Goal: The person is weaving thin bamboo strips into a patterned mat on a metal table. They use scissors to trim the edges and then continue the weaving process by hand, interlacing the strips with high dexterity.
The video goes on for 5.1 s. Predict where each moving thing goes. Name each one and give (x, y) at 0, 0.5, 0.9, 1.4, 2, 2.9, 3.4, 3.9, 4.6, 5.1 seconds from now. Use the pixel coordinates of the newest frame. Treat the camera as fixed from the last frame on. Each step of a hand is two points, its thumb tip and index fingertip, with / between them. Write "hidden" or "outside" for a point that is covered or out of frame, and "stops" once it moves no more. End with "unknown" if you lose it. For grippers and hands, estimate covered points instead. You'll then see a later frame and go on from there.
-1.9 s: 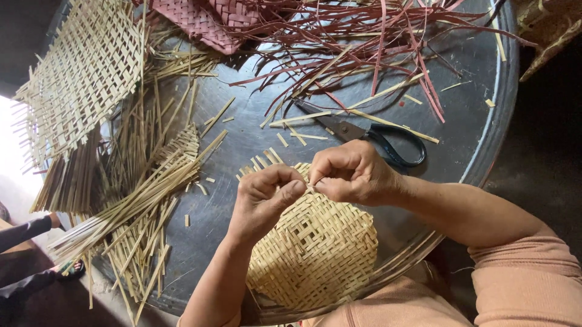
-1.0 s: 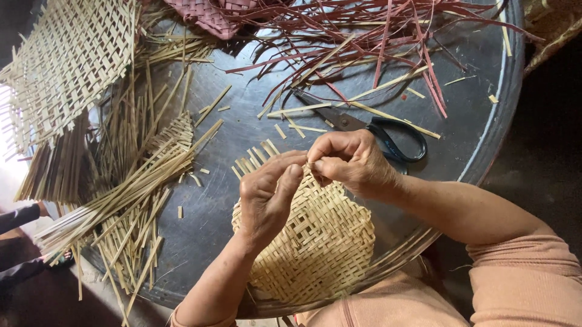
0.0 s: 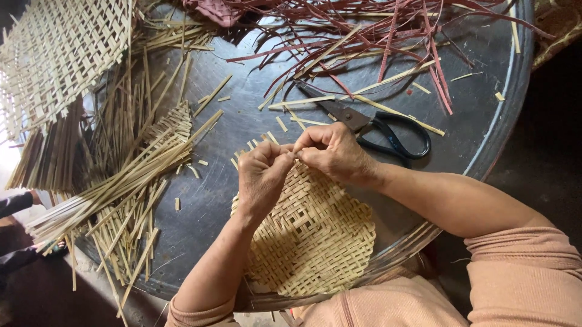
short thin bamboo strip: (296, 156) (295, 154) (292, 146) (294, 156) (247, 143) hidden hidden hidden hidden (258, 174)
left hand: (291, 157)/(295, 160) (282, 157)/(288, 161) (268, 151)/(275, 155) (287, 159)/(292, 165) (221, 147)/(227, 154) (232, 150)/(232, 151) (236, 156)/(240, 151) (247, 187)/(240, 150) (253, 193)/(242, 147) (251, 190)/(238, 151)
right hand: (301, 156)/(298, 160) (301, 154)/(297, 157) (307, 146)/(302, 152) (293, 159)/(291, 143) (311, 156)/(287, 132) (280, 164)/(270, 172) (277, 163)/(269, 169) (280, 161)/(267, 173) (267, 159)/(264, 181) (270, 151)/(254, 157)

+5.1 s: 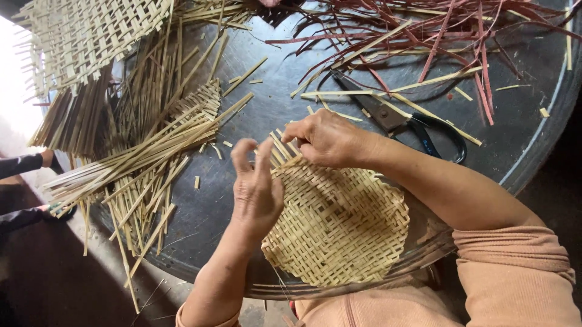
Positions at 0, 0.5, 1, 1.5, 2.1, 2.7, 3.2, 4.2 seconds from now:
small round woven bamboo mat: (334, 217) (339, 220) (338, 220) (338, 226) (340, 235) stops
left hand: (276, 180)/(270, 138) (280, 160)/(284, 167) (278, 163)/(283, 169) (283, 164)/(285, 172) (278, 169)/(274, 159) (272, 176)/(277, 164) (279, 177)/(285, 171) (277, 179)/(273, 156)
right hand: (302, 142)/(285, 147) (293, 152)/(292, 150) (299, 154)/(298, 156) (297, 156)/(301, 156) (293, 167)/(298, 170) (295, 169)/(303, 171) (300, 168)/(305, 172) (290, 156)/(269, 149)

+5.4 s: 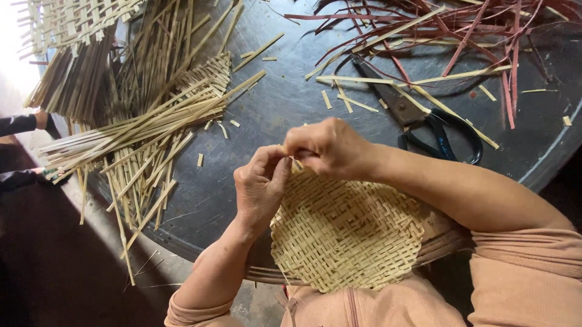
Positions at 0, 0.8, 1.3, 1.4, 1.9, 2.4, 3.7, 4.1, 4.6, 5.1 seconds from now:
left hand: (285, 157)/(285, 154) (291, 171)/(291, 165) (275, 175)/(271, 159) (277, 176)/(273, 165) (292, 180)/(287, 176) (294, 179)/(290, 178) (304, 160)/(302, 166) (310, 164)/(304, 165) (319, 172)/(312, 171) (321, 180)/(313, 168)
right hand: (303, 154)/(294, 158) (322, 149)/(316, 148) (316, 151)/(323, 148) (315, 150)/(321, 147) (317, 154)/(319, 158) (313, 157)/(319, 161) (300, 137)/(300, 135) (306, 163)/(310, 165) (327, 153)/(323, 149) (326, 155)/(326, 148)

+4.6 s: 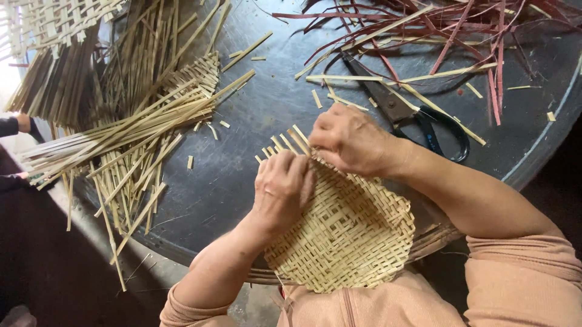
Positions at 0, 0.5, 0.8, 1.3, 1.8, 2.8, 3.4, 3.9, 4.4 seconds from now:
small round woven bamboo mat: (336, 220) (336, 219) (336, 219) (343, 226) (352, 221) (348, 220) (351, 218) stops
left hand: (311, 170)/(304, 169) (314, 177)/(306, 167) (251, 169)/(241, 152) (276, 183)/(268, 157) (295, 162)/(297, 157) (295, 166)/(272, 151) (299, 162)/(301, 159) (296, 156)/(295, 155) (306, 171)/(301, 164)
right hand: (319, 151)/(315, 147) (318, 153)/(318, 145) (316, 148)/(319, 148) (333, 149)/(337, 148) (293, 156)/(285, 151) (312, 164)/(315, 167) (302, 131)/(286, 126) (303, 152)/(297, 157) (301, 149)/(302, 147)

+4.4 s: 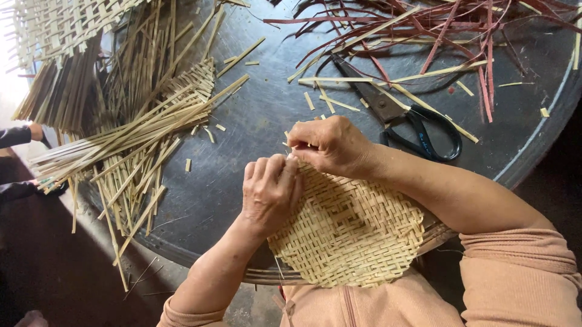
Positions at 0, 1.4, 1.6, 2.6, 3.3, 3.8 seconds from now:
small round woven bamboo mat: (345, 217) (308, 178) (306, 177) (311, 196) stops
left hand: (297, 171)/(293, 165) (271, 131)/(264, 126) (277, 123)/(274, 122) (273, 143)/(260, 140) (290, 124)/(282, 138) (296, 128)/(288, 139)
right hand: (292, 150)/(293, 148) (336, 120)/(338, 112) (325, 116)/(329, 109) (326, 126)/(324, 113) (321, 125)/(319, 125) (323, 129)/(324, 125)

